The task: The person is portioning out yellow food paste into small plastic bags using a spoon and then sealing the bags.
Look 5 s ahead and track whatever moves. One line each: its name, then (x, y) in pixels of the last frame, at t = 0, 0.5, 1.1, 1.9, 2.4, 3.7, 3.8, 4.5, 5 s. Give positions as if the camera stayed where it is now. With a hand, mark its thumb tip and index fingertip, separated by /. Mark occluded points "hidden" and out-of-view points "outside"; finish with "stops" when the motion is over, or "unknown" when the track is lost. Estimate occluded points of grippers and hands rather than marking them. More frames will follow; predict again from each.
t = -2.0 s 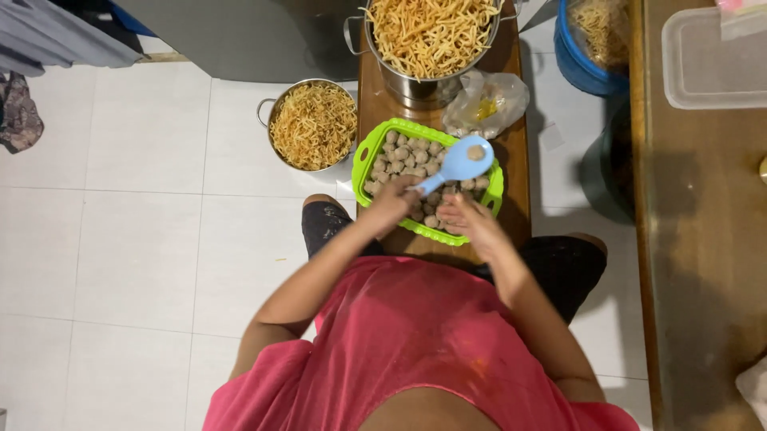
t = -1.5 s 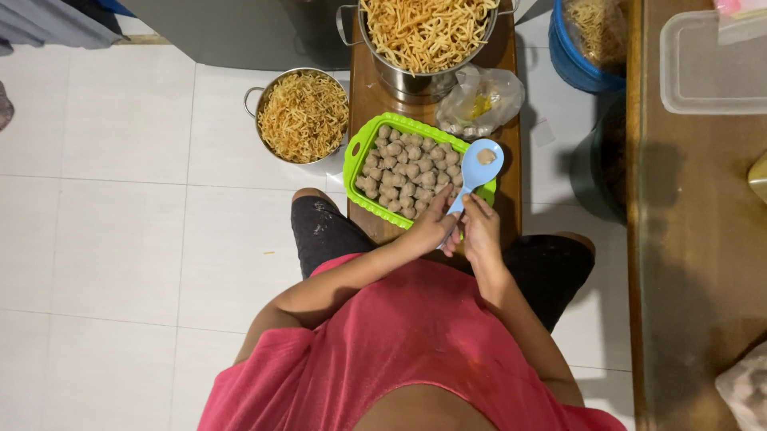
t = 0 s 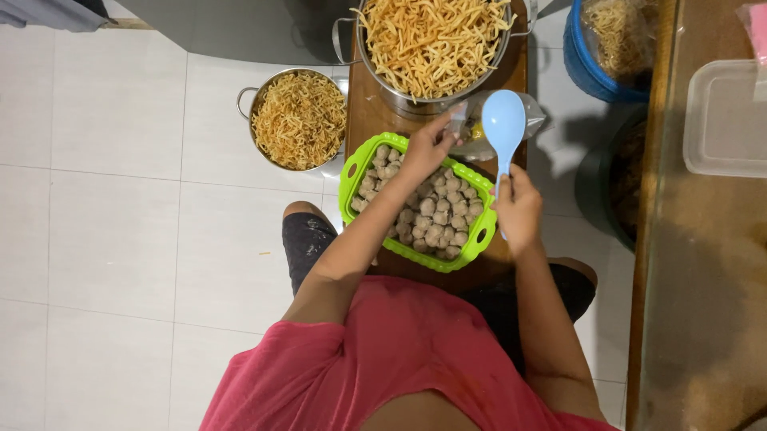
light blue plastic ladle: (505, 150) (447, 189) (415, 166) (416, 154) (416, 146) stops
green basket of meatballs: (419, 204) (419, 204) (419, 204) (428, 197) (424, 180) stops
clear plastic bag of meatballs: (479, 127) (491, 128) (508, 132) (412, 306) (402, 319) (436, 283) (437, 285) (440, 283) (439, 273)
left hand: (458, 135)/(462, 111) (478, 117)/(466, 119) (508, 105)/(505, 110) (399, 272)/(396, 270) (381, 308)/(383, 303) (400, 292)/(401, 289) (407, 296)/(404, 296) (425, 304)/(422, 302) (440, 272)/(445, 246)
right hand: (505, 179)/(505, 169) (460, 219)/(460, 199) (435, 198)/(445, 175) (399, 248)/(407, 227) (429, 224)/(414, 208) (471, 294)/(475, 292) (469, 293)/(476, 290) (473, 308)/(477, 303) (458, 276)/(465, 259)

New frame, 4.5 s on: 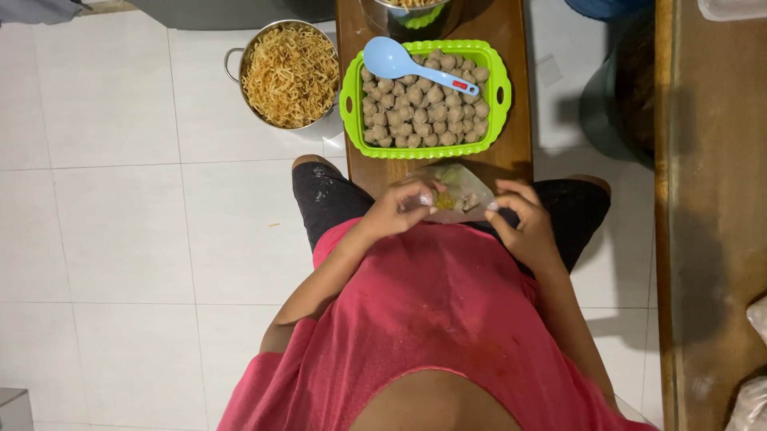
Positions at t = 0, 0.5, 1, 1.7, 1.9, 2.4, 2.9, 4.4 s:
left hand: (441, 205)/(438, 202) (452, 188)/(454, 160) (455, 194)/(449, 170) (457, 199)/(458, 190) (457, 196)/(460, 195) (452, 189)/(450, 184) (416, 178)/(414, 176) (436, 207)/(445, 197)
right hand: (489, 214)/(493, 209) (471, 192)/(476, 174) (457, 191)/(458, 172) (465, 180)/(458, 175) (462, 187)/(467, 176) (445, 211)/(450, 204) (476, 193)/(474, 197) (453, 216)/(444, 195)

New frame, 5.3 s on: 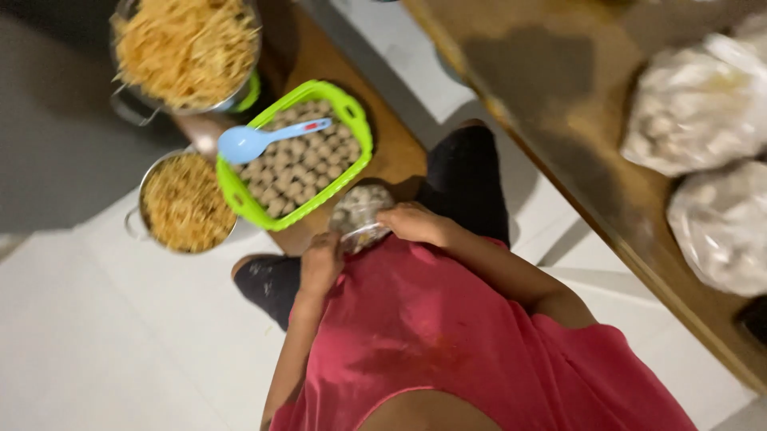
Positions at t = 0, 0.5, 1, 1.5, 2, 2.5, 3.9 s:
left hand: (345, 243)/(342, 241) (346, 233)/(350, 231) (356, 223)/(350, 215) (363, 225)/(358, 221) (360, 229)/(355, 227) (346, 226)/(343, 227) (343, 221)/(345, 219)
right hand: (382, 222)/(380, 229) (367, 225)/(362, 227) (369, 218)/(365, 212) (368, 227)/(357, 215) (354, 214)/(353, 212) (354, 218)/(348, 216) (372, 243)/(379, 243)

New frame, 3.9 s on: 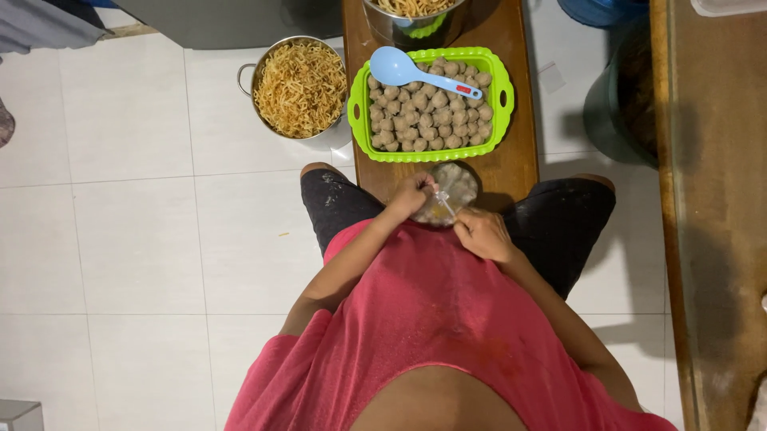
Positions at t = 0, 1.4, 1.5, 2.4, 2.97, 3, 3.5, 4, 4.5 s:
clear plastic bag of meatballs: (446, 194) (553, 211) (698, 247) outside outside outside outside outside hidden
clear tub of yellow paste with small spoon: hidden outside outside outside outside outside outside outside (608, 181)
left hand: (434, 188)/(437, 187) (380, 181)/(384, 179) (386, 182)/(390, 179) (455, 159)/(456, 162) outside outside outside/(766, 126) (747, 126)/(725, 43) (537, 194)/(535, 127)
right hand: (456, 223)/(460, 227) (617, 254)/(630, 239) (732, 280)/outside unknown

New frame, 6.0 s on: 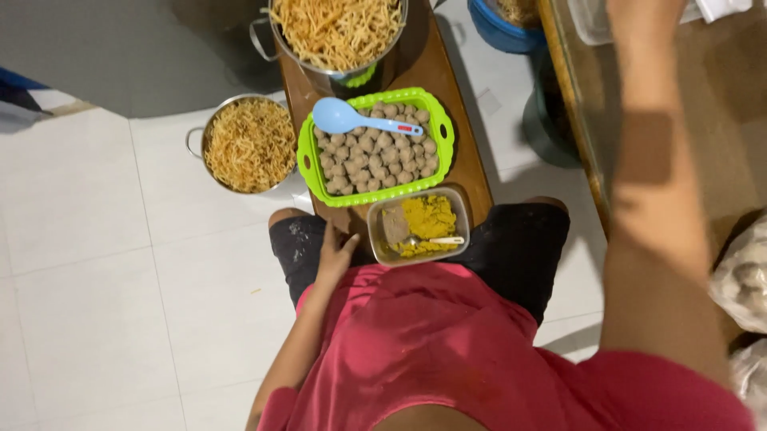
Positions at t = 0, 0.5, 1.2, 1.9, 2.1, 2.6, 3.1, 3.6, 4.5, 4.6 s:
pack of small zip bags: hidden hidden (636, 115) (637, 131) (638, 129) (636, 116) (644, 116) (647, 113) (641, 116) (643, 119)
left hand: (359, 234)/(332, 218) (338, 236)/(314, 221) (529, 153)/(539, 106) (611, 139)/(653, 105) (629, 120)/(633, 124) (616, 115)/(623, 114) (609, 123)/(630, 110) (612, 134)/(634, 114) (621, 130)/(639, 110) (625, 129)/(640, 110)

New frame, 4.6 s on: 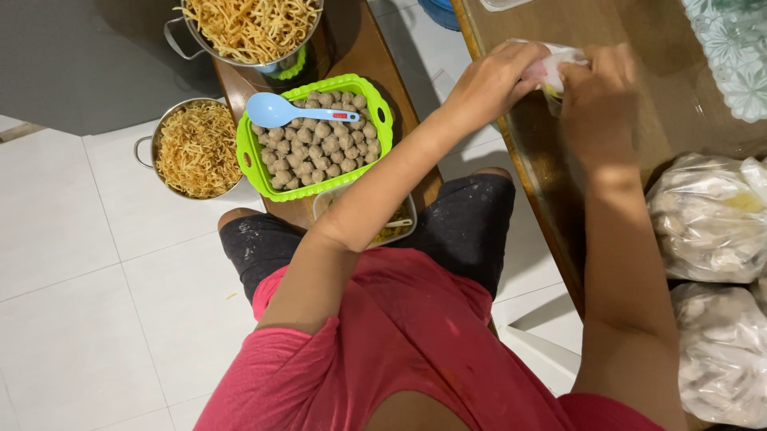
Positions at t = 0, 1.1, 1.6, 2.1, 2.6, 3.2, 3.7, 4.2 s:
pack of small zip bags: (555, 71) (561, 84) (568, 86) (560, 91) stops
single small clear zip bag: hidden hidden (574, 62) (569, 59) (393, 165) (350, 195) (358, 220) (358, 219)
left hand: (535, 82)/(544, 60) (545, 89)/(565, 44) (547, 77)/(561, 45) (507, 86)/(545, 39) (379, 160)/(389, 153) (343, 209)/(340, 198) (357, 222)/(361, 219) (359, 226)/(360, 224)
right hand: (577, 77)/(565, 73) (550, 91)/(576, 86) (579, 66)/(595, 67) (594, 55)/(605, 40) (402, 169)/(399, 152) (373, 206)/(366, 180) (363, 228)/(363, 205) (364, 230)/(361, 207)

